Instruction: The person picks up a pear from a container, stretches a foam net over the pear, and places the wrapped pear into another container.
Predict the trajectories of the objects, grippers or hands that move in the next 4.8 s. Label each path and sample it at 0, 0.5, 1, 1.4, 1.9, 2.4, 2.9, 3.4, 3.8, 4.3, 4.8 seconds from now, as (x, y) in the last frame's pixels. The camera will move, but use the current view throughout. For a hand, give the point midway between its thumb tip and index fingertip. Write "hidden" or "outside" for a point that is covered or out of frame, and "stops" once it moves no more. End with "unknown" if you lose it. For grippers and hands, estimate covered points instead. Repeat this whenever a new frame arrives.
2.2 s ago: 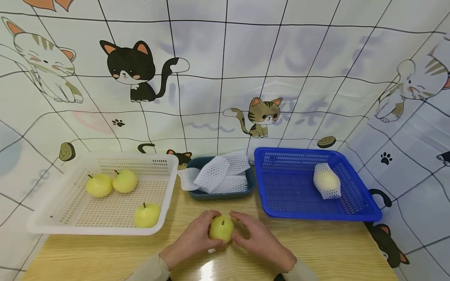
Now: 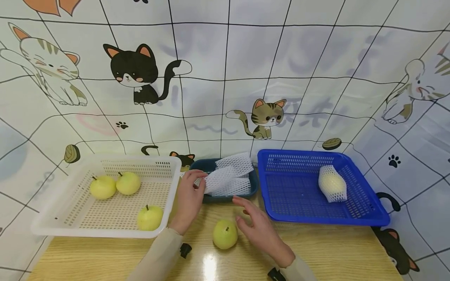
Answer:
white foam net: (219, 180) (229, 178) (233, 195) (238, 203) (235, 210) (235, 206) (214, 222) (232, 228) (222, 233) (227, 232) (224, 237)
left hand: (208, 178) (210, 183) (215, 192) (223, 196) (225, 199) (223, 197) (220, 196) (226, 207) (222, 209) (223, 210) (217, 220)
right hand: (237, 209) (242, 200) (251, 194) (242, 198) (238, 195) (238, 197) (237, 197) (234, 198) (236, 197) (233, 212) (234, 221)

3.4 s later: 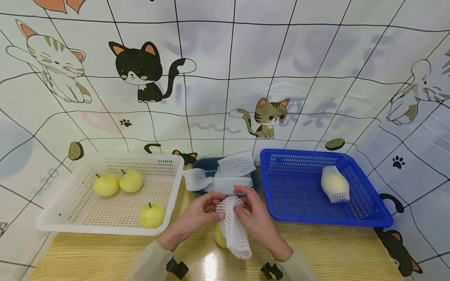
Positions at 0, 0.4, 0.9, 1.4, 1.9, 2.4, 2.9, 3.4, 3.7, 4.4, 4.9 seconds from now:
white foam net: (234, 226) (225, 231) (230, 231) (226, 235) (229, 238) (229, 231) (227, 230) (228, 230) stops
left hand: (228, 206) (225, 207) (226, 209) (219, 219) (222, 220) (221, 217) (220, 215) (219, 216) (219, 217) (217, 222) (218, 224)
right hand: (236, 197) (239, 197) (235, 211) (237, 220) (238, 221) (237, 218) (236, 214) (237, 213) (238, 217) (240, 221) (245, 221)

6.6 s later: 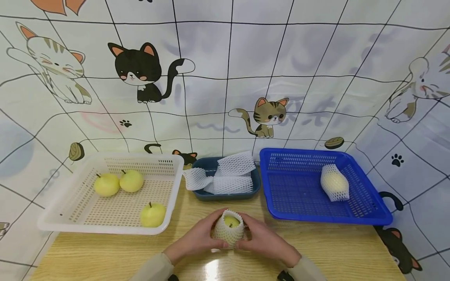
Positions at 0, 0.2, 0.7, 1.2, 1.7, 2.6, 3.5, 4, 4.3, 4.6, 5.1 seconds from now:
yellow pear: (230, 229) (230, 229) (229, 226) (223, 214) (222, 211) (222, 206) (230, 206) (240, 206) (254, 205) (286, 192) (316, 173)
white foam net: (229, 231) (230, 231) (229, 228) (223, 214) (222, 211) (223, 206) (231, 207) (241, 206) (255, 205) (287, 192) (317, 172)
left hand: (231, 225) (232, 228) (231, 227) (222, 212) (222, 207) (223, 203) (221, 202) (220, 200) (228, 200) (255, 210) (274, 224)
right hand: (236, 229) (235, 231) (235, 228) (241, 220) (240, 224) (242, 220) (240, 199) (244, 198) (260, 196) (292, 183) (314, 166)

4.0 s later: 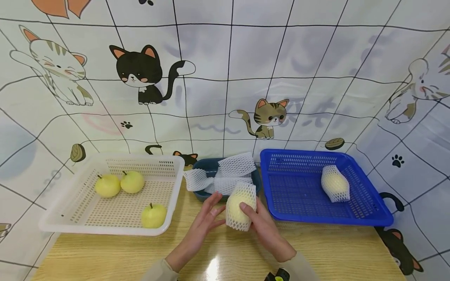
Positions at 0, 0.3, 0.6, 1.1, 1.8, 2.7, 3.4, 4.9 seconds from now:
yellow pear: (240, 207) (254, 206) (286, 193) (316, 174) (316, 174) (310, 181) (301, 181) (301, 181)
white foam net: (241, 207) (255, 206) (287, 193) (317, 173) (315, 173) (309, 181) (301, 181) (301, 181)
left hand: (220, 201) (229, 201) (255, 211) (275, 225) unknown
right hand: (245, 198) (260, 197) (292, 184) (314, 167) (315, 167) (308, 178) (315, 171) (252, 203)

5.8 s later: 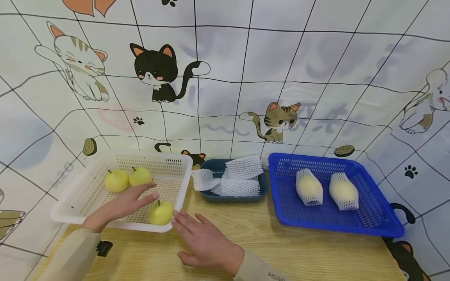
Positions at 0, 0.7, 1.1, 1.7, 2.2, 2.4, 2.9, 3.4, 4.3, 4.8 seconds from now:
yellow pear: (161, 212) (163, 212) (161, 208) (164, 185) (195, 196) (208, 206) (228, 225) (233, 231) stops
left hand: (159, 191) (171, 214) (169, 209) (170, 184) (199, 194) (212, 206) (233, 224) (238, 231) (220, 206) (207, 182)
right hand: (177, 238) (179, 238) (178, 239) (212, 211) (240, 201) (242, 201) (243, 216) (242, 225) (249, 216) (250, 211)

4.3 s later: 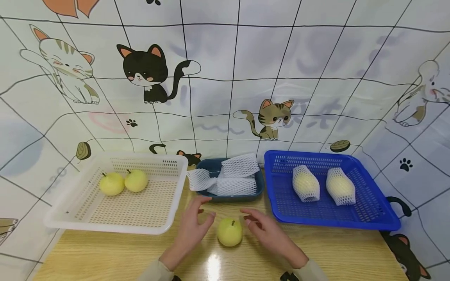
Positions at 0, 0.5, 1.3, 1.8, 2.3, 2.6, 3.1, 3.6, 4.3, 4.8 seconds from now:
white foam net: (202, 180) (203, 180) (206, 180) (225, 201) (233, 221) (225, 226) (227, 229) (227, 221) (228, 213) (230, 219)
left hand: (215, 206) (202, 182) (194, 176) (201, 180) (221, 189) (226, 192) (229, 195) (223, 194) (234, 211) (230, 211)
right hand: (245, 216) (246, 210) (245, 208) (251, 197) (234, 197) (231, 199) (232, 202) (248, 198) (239, 200) (246, 197)

